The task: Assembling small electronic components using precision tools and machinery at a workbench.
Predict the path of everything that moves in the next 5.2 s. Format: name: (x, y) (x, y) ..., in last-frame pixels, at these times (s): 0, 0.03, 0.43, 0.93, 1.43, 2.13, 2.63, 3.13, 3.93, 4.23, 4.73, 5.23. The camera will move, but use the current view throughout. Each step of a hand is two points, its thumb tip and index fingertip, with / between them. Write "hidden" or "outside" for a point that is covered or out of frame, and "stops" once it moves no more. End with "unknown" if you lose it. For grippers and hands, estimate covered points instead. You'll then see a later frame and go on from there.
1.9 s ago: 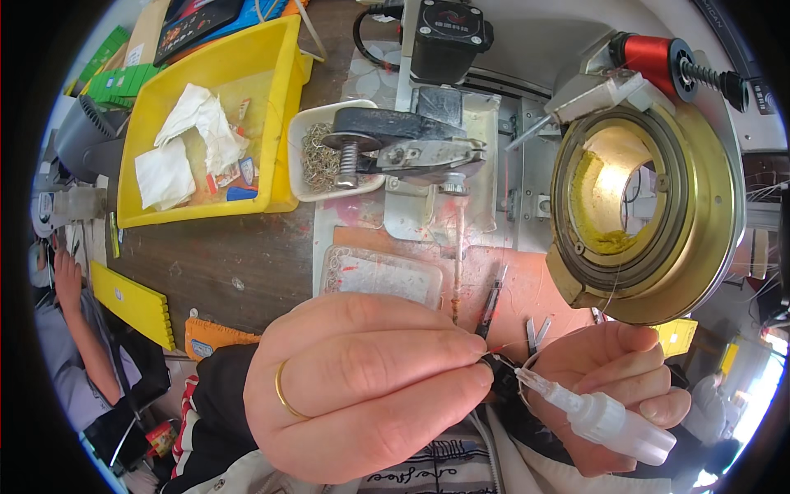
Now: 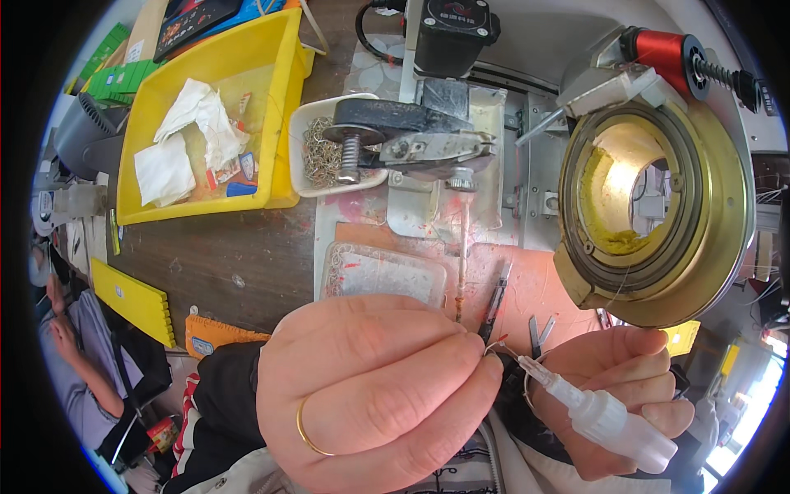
translucent white glue bottle: (610, 424) (610, 424) (613, 424) (617, 418) (628, 490) (412, 349) (426, 363) (430, 360) (425, 359) (431, 361) (427, 378) (437, 385)
small metal hook with red thread: (497, 345) (497, 345) (499, 346) (498, 340) hidden hidden (420, 255) (425, 253) hidden hidden hidden hidden
purple lighter: hidden hidden hidden hidden (623, 278) (623, 278) (623, 278) (627, 271) (693, 338) (683, 394) (650, 484) (497, 397)
left hand: (452, 371)/(483, 369) (452, 371)/(483, 368) (456, 374)/(484, 372) (450, 364)/(477, 354) (385, 315)/(413, 331) (401, 282)/(403, 273) (382, 269)/(387, 264) (393, 270)/(395, 262) (385, 257)/(389, 242) (401, 267)/(399, 239) (397, 281)/(391, 254) (419, 293)/(411, 257)
right hand: (637, 454)/(629, 419) (636, 455)/(629, 419) (644, 453)/(628, 423) (640, 456)/(626, 417) outside/(639, 482) (428, 365)/(470, 353) (614, 343)/(625, 329) (628, 277)/(636, 273) (696, 342)/(708, 341) (684, 401)/(694, 402) (646, 486)/(651, 471) (534, 383)/(476, 422)

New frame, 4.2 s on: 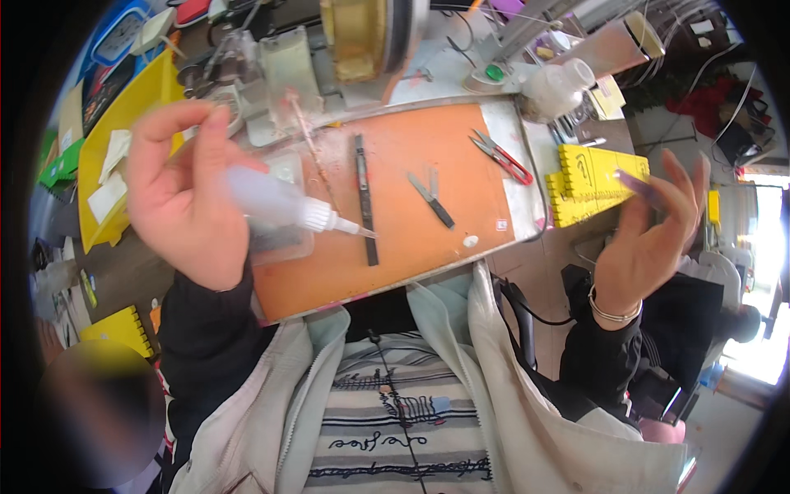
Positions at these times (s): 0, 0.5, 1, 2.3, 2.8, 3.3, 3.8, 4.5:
purple lighter: (634, 184) (656, 284) (415, 271) (400, 260) (397, 260) (380, 281) (402, 263) (389, 263)
right hand: (636, 184)/(647, 175) (648, 279)/(635, 253) (433, 227)/(407, 302) (382, 268)/(401, 298) (384, 264)/(410, 299) (379, 296)/(379, 286) (417, 226)/(416, 297) (404, 235)/(417, 293)

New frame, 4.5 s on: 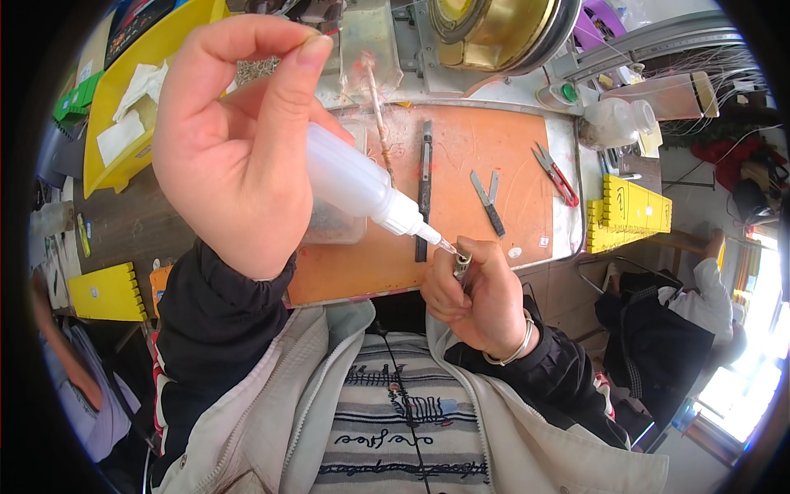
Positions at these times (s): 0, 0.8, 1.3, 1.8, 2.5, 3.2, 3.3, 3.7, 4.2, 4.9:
translucent white glue bottle: (354, 182) (355, 181) (355, 181) (356, 180) (361, 178) (356, 195) (357, 200) (359, 202) (374, 182) (402, 148)
purple lighter: (462, 267) (463, 266) (461, 267) (462, 266) (495, 247) (561, 149) stops
left hand: (309, 53)/(302, 35) (302, 60)/(293, 37) (301, 58)/(292, 35) (303, 52)/(297, 34) (319, 55)/(306, 32) (354, 38)/(347, 31) (353, 35)/(349, 27) (361, 39)/(347, 24) (362, 33)/(351, 25) (365, 41)/(353, 29)
right hand: (463, 235)/(465, 297) (461, 236)/(466, 299) (459, 237)/(465, 299) (461, 234)/(464, 297) (519, 210)/(485, 275) (624, 145)/(625, 113) (640, 148)/(638, 109) (609, 389)/(632, 316) (569, 389)/(582, 340) (433, 399)/(421, 366)

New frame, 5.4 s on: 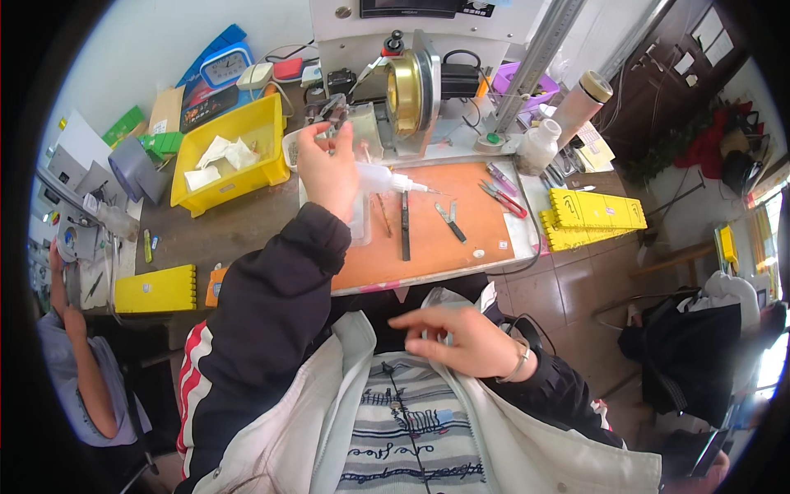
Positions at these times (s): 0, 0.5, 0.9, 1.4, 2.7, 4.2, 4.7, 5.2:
translucent white glue bottle: (380, 179) (437, 215) (574, 183) (554, 186) (542, 188) stops
blue disposable face mask: hidden hidden hidden hidden hidden hidden (533, 291) (439, 198)
left hand: (348, 128)/(329, 128) (393, 166)/(387, 167) (387, 205)/(383, 192) (365, 278)/(373, 253) (471, 390)/(477, 380) (453, 365)/(494, 355) (439, 368)/(482, 337) (408, 233)/(420, 209)
right hand: (412, 347)/(399, 319) (432, 221)/(431, 215) (560, 185)/(558, 184) (542, 192)/(558, 191) (510, 396)/(507, 388) (522, 395)/(521, 393) (534, 308)/(527, 289) (444, 249)/(436, 183)

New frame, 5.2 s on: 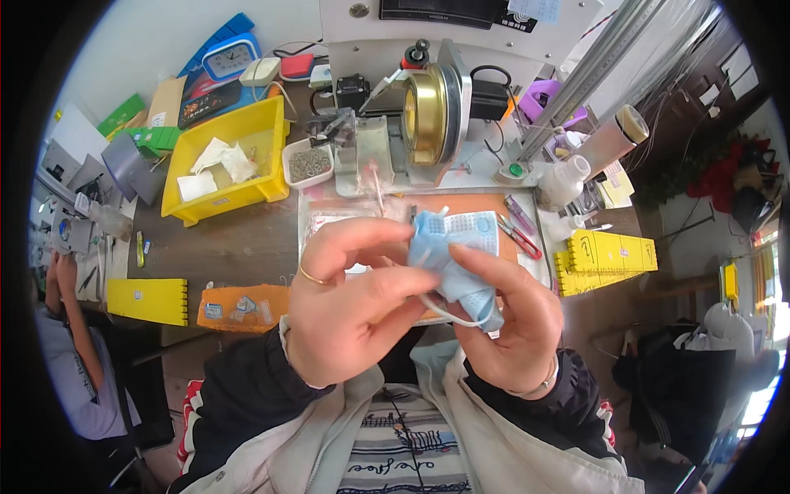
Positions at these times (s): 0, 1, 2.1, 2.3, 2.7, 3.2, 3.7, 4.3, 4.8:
blue disposable face mask: (454, 262) (419, 276) (419, 340) (424, 336) (407, 343) (470, 286) (417, 305) (392, 313) (408, 304)
left hand: (414, 294)/(431, 279) (214, 205)/(250, 168) (311, 323)/(273, 221) (336, 329)/(321, 262) (358, 353)/(342, 323) (407, 340)/(345, 204) (358, 268)/(348, 268) (362, 268)/(361, 273) (336, 249)/(335, 263)
right hand: (453, 313)/(454, 251) (520, 270)/(545, 281) (596, 325)/(591, 295) (594, 339)/(594, 295) (471, 301)/(479, 272) (463, 284)/(482, 264) (500, 289)/(505, 262) (436, 342)/(442, 292) (529, 255)/(512, 270)

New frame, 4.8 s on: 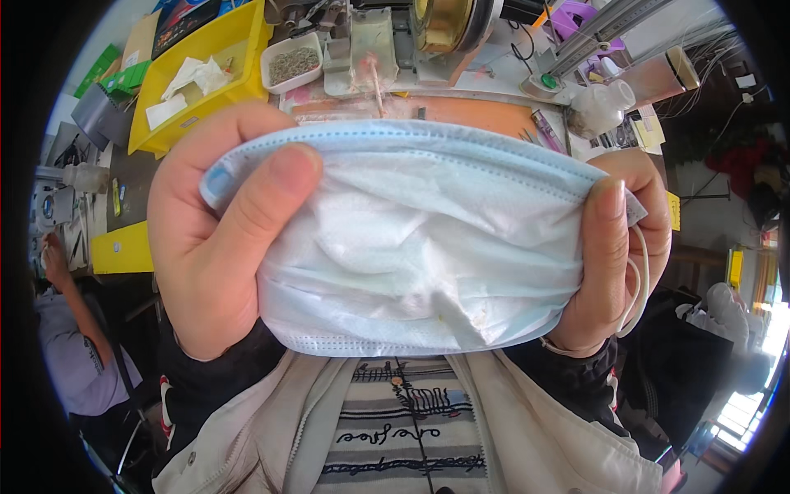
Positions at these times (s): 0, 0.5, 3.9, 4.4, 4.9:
left hand: (296, 143)/(301, 170) (270, 175)/(287, 166) unknown

